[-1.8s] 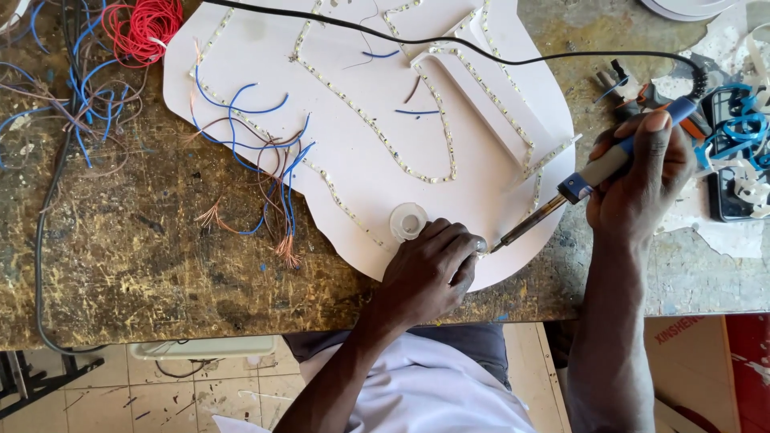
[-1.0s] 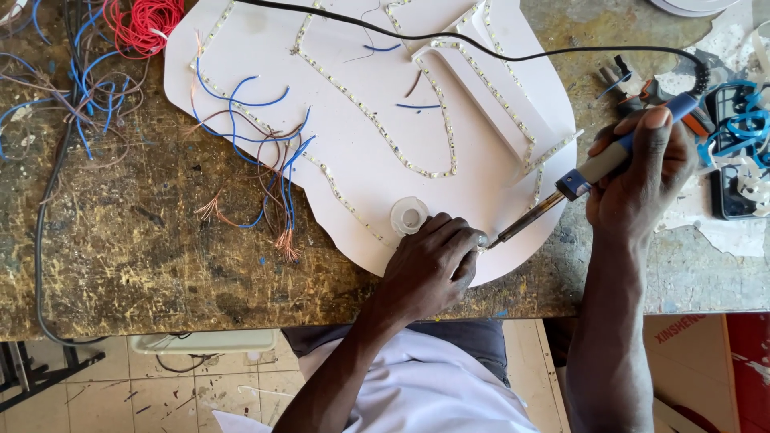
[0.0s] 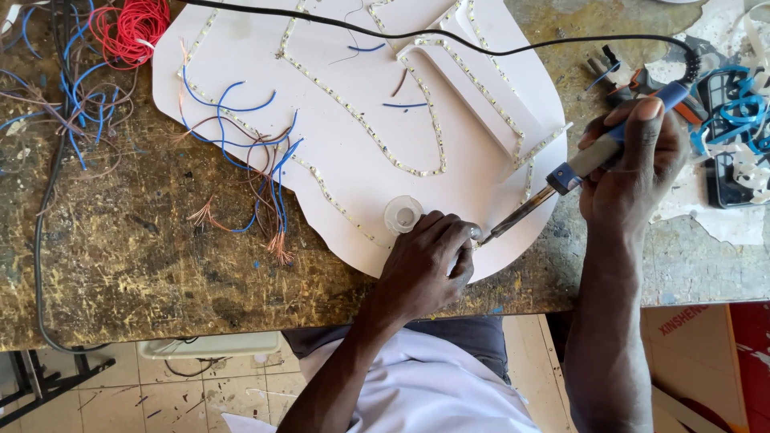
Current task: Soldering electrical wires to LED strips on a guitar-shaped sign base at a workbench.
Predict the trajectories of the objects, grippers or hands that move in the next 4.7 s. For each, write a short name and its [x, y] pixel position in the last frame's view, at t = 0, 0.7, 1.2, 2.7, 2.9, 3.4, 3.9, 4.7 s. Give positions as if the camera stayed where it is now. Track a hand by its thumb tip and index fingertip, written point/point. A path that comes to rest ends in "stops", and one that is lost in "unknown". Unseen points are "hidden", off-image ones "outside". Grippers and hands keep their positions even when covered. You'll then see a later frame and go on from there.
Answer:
blue and grey soldering iron: [568, 176] [579, 162] [671, 73] [596, 70] [593, 73] [579, 82] [558, 97] [546, 101]
left hand: [458, 249]/[476, 238] [448, 250]/[457, 247] [399, 229]/[406, 217] [448, 167]/[433, 170] [442, 167]/[432, 166] [425, 173]/[424, 168] [424, 176]/[423, 178] [426, 175]/[417, 188]
right hand: [656, 106]/[611, 127] [654, 79]/[629, 84] outside [718, 1]/[656, 30] [716, 3]/[655, 31] [697, 11]/[640, 42] [671, 17]/[618, 48] [653, 24]/[605, 53]

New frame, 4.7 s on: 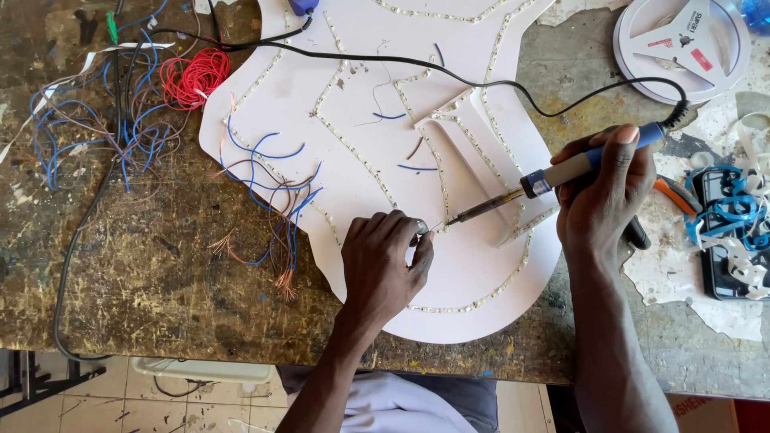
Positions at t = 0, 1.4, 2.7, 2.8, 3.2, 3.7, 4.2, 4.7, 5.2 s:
blue and grey soldering iron: [540, 182] [541, 180] [541, 181] [541, 181] [541, 181] [547, 180] [544, 181] [549, 179] [576, 128]
left hand: [426, 233]/[417, 245] [429, 232]/[421, 239] [431, 232]/[422, 240] [432, 231]/[422, 239] [434, 230]/[424, 239] [436, 231]/[426, 239] [422, 239]/[429, 239] [421, 235]/[425, 242] [413, 229]/[414, 223]
right hand: [634, 131]/[594, 147] [630, 126]/[595, 145] [631, 127]/[596, 145] [629, 128]/[595, 145] [631, 127]/[596, 145] [641, 127]/[609, 145] [632, 129]/[591, 146] [643, 125]/[604, 144] [638, 123]/[617, 115]

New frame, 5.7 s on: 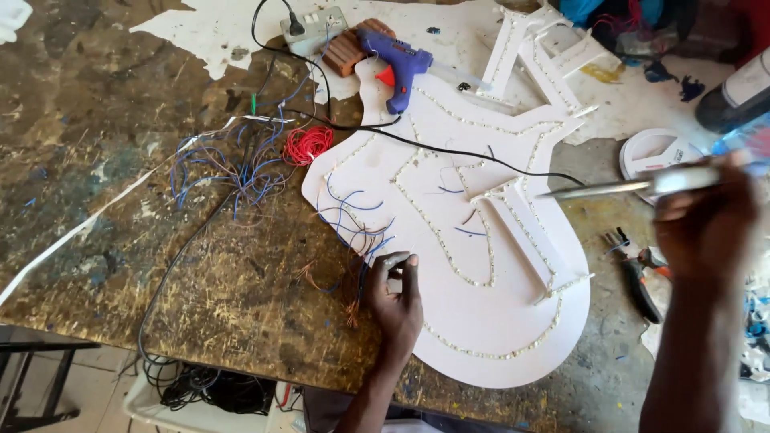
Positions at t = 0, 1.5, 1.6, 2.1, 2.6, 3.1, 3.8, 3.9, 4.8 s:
blue and grey soldering iron: [656, 184] [589, 246] [586, 247] [581, 250] stops
small clear solder spool: [395, 281] [469, 290] [469, 292] [471, 299] stops
left hand: [411, 261]/[411, 257] [482, 278]/[480, 283] [482, 280]/[480, 281] [486, 284]/[484, 286] stops
right hand: [726, 158]/[718, 168] [643, 211]/[626, 233] [641, 212]/[623, 236] [632, 213]/[618, 239] [628, 213]/[614, 237] stops

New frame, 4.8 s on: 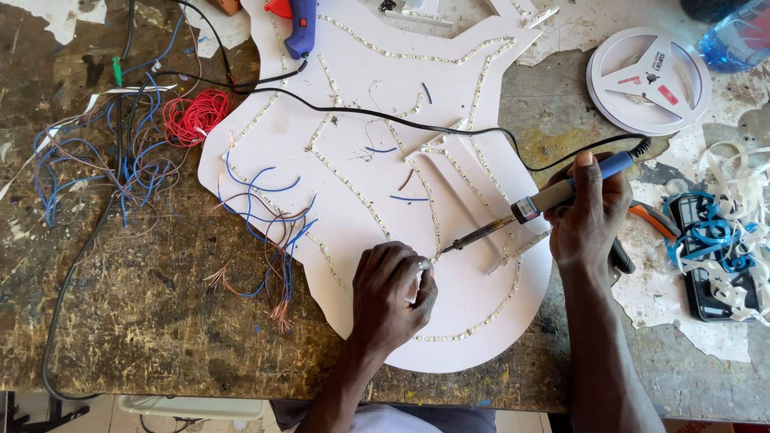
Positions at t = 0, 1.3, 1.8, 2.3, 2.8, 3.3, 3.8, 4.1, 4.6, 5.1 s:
blue and grey soldering iron: [529, 208] [534, 207] [580, 174] [534, 178] [529, 179] [545, 178] [577, 190] [584, 199] [553, 208] [548, 214]
small clear solder spool: [414, 285] [420, 283] [381, 294] [386, 289] [391, 284] stops
short thin wire piece: hidden hidden hidden hidden hidden [281, 206] [408, 226] [417, 231] [424, 235] [424, 234]
left hand: [426, 267]/[423, 273] [427, 266]/[425, 272] [393, 272]/[393, 271] [402, 267]/[400, 263] [297, 230]/[298, 231] [290, 204]/[293, 203] [403, 229]/[413, 227] [412, 232]/[421, 242] [423, 242]/[423, 248] [420, 239]/[429, 243]
right hand: [588, 154]/[572, 180] [594, 155]/[580, 185] [655, 154]/[654, 170] [594, 150]/[574, 175] [597, 151]/[567, 169] [617, 150]/[586, 164] [658, 150]/[616, 166] [653, 146]/[615, 161] [615, 147]/[583, 165] [624, 162]/[594, 174]

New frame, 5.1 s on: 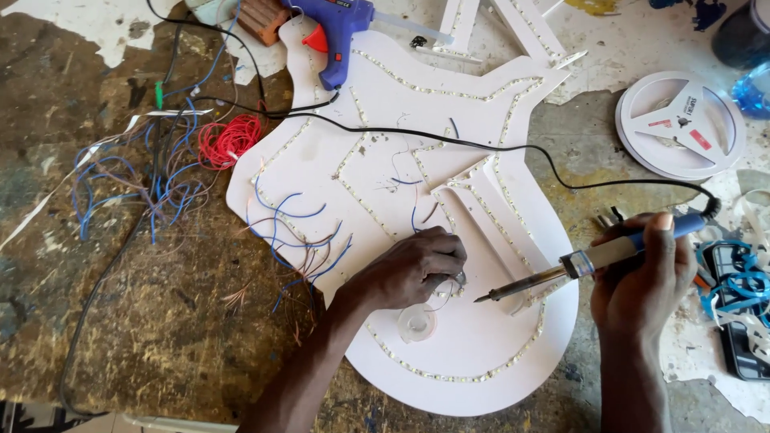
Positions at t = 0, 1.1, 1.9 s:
blue and grey soldering iron: [581, 262] [578, 268] [569, 306]
right hand: [664, 216]/[631, 225] [657, 222]/[632, 243] [667, 306]/[636, 309]

